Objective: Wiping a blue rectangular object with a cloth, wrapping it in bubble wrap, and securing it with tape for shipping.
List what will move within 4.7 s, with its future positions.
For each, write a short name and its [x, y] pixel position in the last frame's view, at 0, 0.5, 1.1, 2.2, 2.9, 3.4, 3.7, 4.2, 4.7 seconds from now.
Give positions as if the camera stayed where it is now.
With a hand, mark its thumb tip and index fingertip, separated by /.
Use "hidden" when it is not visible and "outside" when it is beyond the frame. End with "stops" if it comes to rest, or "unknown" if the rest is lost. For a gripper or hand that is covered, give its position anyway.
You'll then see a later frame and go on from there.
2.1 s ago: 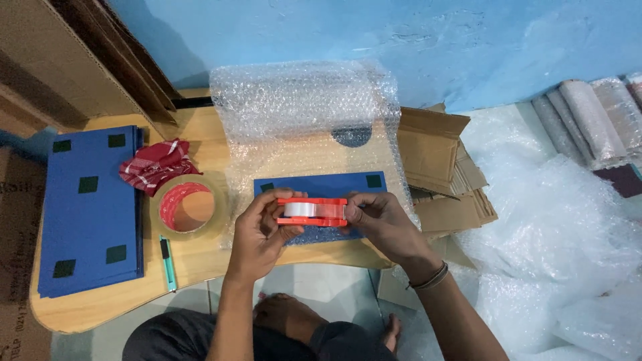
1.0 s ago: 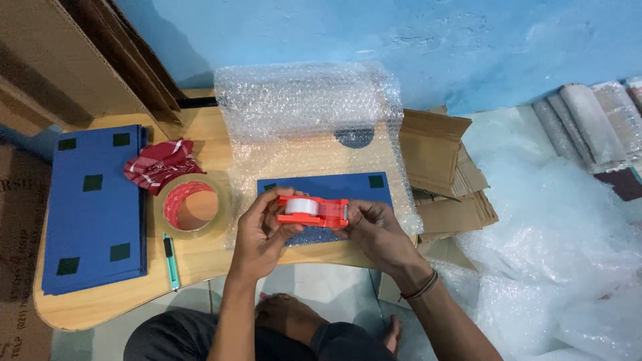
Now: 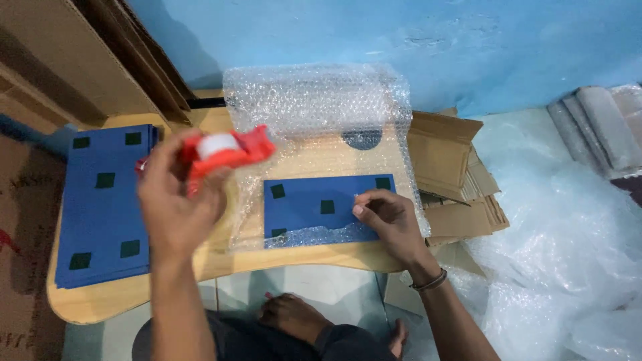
red tape dispenser: [229, 152] [209, 141] [220, 148] stops
clear tape piece: [356, 202] [350, 206] [343, 211] [318, 220] hidden hidden hidden hidden hidden
left hand: [237, 171]/[200, 132] [220, 157]/[188, 130] [333, 209]/[337, 213] [310, 220]/[303, 227] [312, 227]/[307, 201] [313, 221]/[304, 213] [314, 222]/[308, 218] [302, 211]/[306, 219] [306, 276]/[299, 233]
right hand: [356, 212]/[355, 201] [348, 214]/[367, 176] [345, 218]/[364, 177] [326, 222]/[333, 202] [327, 223]/[334, 201] [331, 219]/[333, 200] [334, 213]/[335, 198] [350, 211]/[353, 202] [372, 286]/[375, 225]

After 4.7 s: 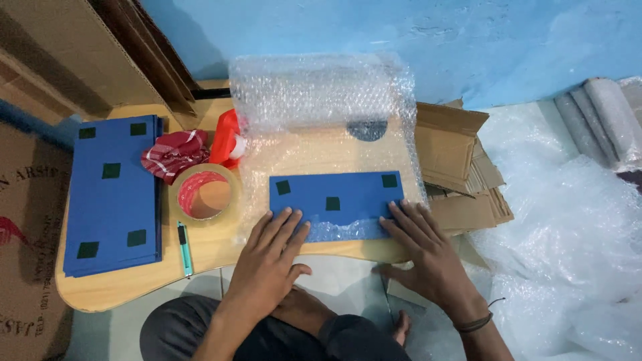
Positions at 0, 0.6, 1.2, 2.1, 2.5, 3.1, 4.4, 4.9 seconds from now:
blue-backed rectangular mirror panel: [337, 207] [344, 249] [355, 249] [347, 197] [346, 199] [346, 196] [346, 196] [358, 209]
bubble wrap sheet: [328, 155] [334, 178] [338, 179] [338, 164] [338, 162] [338, 166] [351, 188] [353, 210]
left hand: [312, 269]/[306, 226] [294, 292]/[305, 272] [290, 283]/[291, 266] [286, 171]/[290, 169] [288, 173]/[285, 158] [267, 134]/[244, 99] [257, 202]/[271, 182] [278, 248]/[281, 238]
right hand: [377, 280]/[380, 219] [411, 291]/[400, 266] [436, 274]/[425, 255] [402, 170]/[406, 166] [395, 155]/[426, 117] [424, 125]/[417, 121] [440, 189]/[435, 183] [445, 257]/[437, 226]

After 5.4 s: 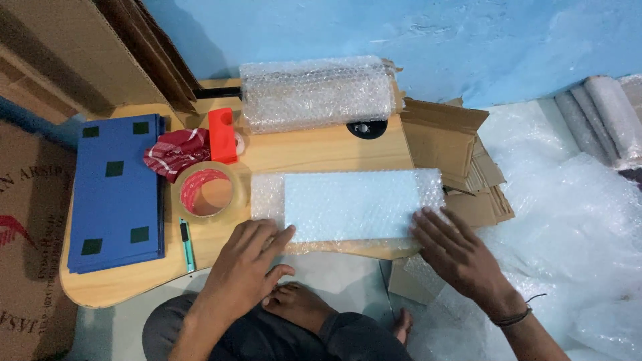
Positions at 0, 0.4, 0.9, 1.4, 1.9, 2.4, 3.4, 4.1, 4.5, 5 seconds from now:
blue-backed rectangular mirror panel: [352, 206] [351, 233] [359, 237] [357, 209] [358, 213] [357, 216] [357, 216] [360, 215] [355, 214] [361, 221]
bubble wrap sheet: [347, 209] [346, 237] [357, 236] [357, 207] [358, 211] [354, 215] [352, 213] [358, 214] [352, 213] [354, 221]
left hand: [290, 270]/[292, 228] [277, 277]/[288, 254] [265, 248]/[266, 233] [282, 191]/[281, 175] [282, 208]/[291, 170] [341, 191]/[342, 166] [341, 190]/[340, 182] [313, 216]/[300, 203] [302, 265]/[299, 265] [300, 250]/[265, 245]
right hand: [420, 255]/[412, 224] [429, 278]/[414, 256] [460, 243]/[456, 222] [438, 185]/[436, 168] [427, 188]/[433, 153] [358, 178]/[356, 168] [354, 190]/[355, 187] [355, 210]/[358, 187] [353, 213]/[363, 188] [353, 215]/[316, 157]

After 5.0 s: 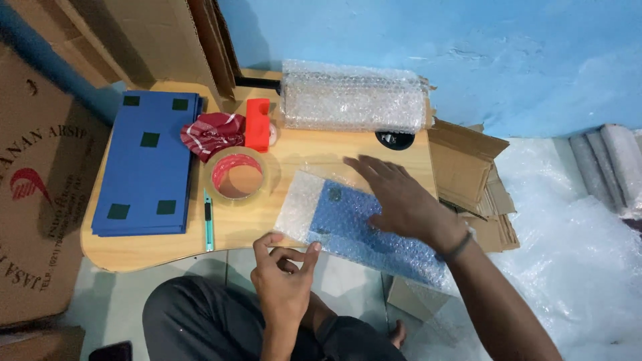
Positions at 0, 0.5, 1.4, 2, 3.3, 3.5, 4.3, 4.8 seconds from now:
red tape dispenser: [259, 124] [259, 124] [259, 124] [259, 124] [259, 124] [259, 124] [307, 128] [351, 190]
blue-backed rectangular mirror panel: [379, 231] [376, 229] [379, 236] [385, 239] [388, 236] [388, 234] [389, 239] [392, 253]
bubble wrap sheet: [374, 229] [372, 228] [382, 236] [392, 241] [396, 239] [396, 237] [397, 242] [401, 255]
left hand: [317, 250]/[284, 240] [316, 246]/[274, 228] [307, 247]/[300, 233] [316, 249]/[320, 241] [323, 266]/[326, 250] [305, 217]/[301, 205] [317, 162]/[277, 113] [349, 210]/[337, 178]
right hand: [373, 223]/[346, 162] [323, 202]/[315, 156] [340, 202]/[331, 188] [335, 239]/[325, 206] [329, 232]/[336, 213] [329, 228]/[336, 213] [326, 229]/[335, 215] [355, 225]/[356, 220]

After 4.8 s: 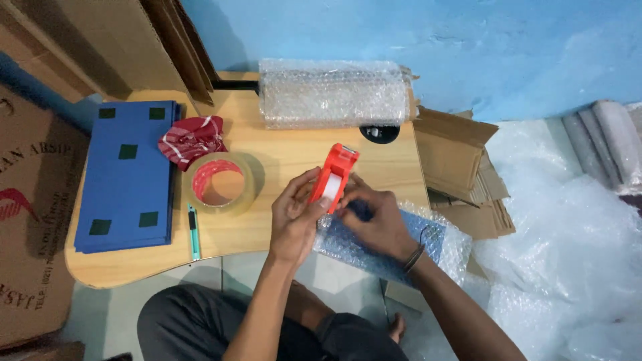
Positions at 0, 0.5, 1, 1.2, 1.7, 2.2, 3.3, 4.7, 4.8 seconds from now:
red tape dispenser: [333, 178] [342, 189] [344, 194] [346, 195] [347, 203] [346, 207] [341, 206] [316, 186] [309, 169]
left hand: [332, 199]/[319, 167] [339, 209]/[335, 173] [339, 214]/[341, 181] [340, 213]/[342, 180] [358, 227]/[338, 191] [352, 226]/[336, 190] [344, 225]/[332, 189] [319, 205]/[304, 179] [317, 187]/[297, 159]
right hand: [340, 213]/[341, 208] [373, 178]/[366, 159] [378, 201]/[378, 199] [383, 197]/[382, 194] [384, 204]/[382, 210] [404, 206]/[400, 217] [381, 207]/[386, 218] [390, 206]/[379, 208] [383, 204]/[377, 207]

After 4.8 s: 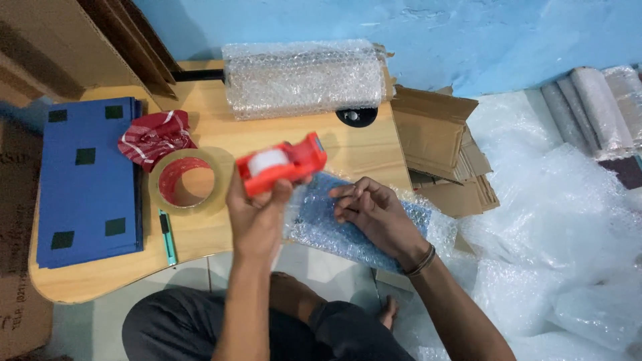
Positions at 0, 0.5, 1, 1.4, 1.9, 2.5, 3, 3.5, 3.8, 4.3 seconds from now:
red tape dispenser: [281, 164] [266, 134] [274, 137] stops
clear tape piece: [336, 202] [334, 205] [333, 207] [333, 206] [355, 169] [331, 160] [326, 154] [306, 172] [316, 190] [319, 195]
left hand: [292, 182]/[269, 154] [273, 134]/[251, 133] [290, 143]/[258, 140] [298, 143]/[287, 136] [358, 195]/[357, 177] [330, 187]/[322, 200] [321, 155]/[323, 151] [304, 174]/[303, 177] [313, 197]/[309, 203] [319, 201]/[312, 203]
right hand: [362, 193]/[357, 197] [351, 197]/[351, 198] [344, 204]/[348, 202] [350, 198]/[348, 200] [359, 171]/[369, 162] [315, 182]/[335, 146] [308, 183]/[331, 153] [310, 183]/[345, 136] [313, 180]/[337, 144] [311, 181]/[337, 147]

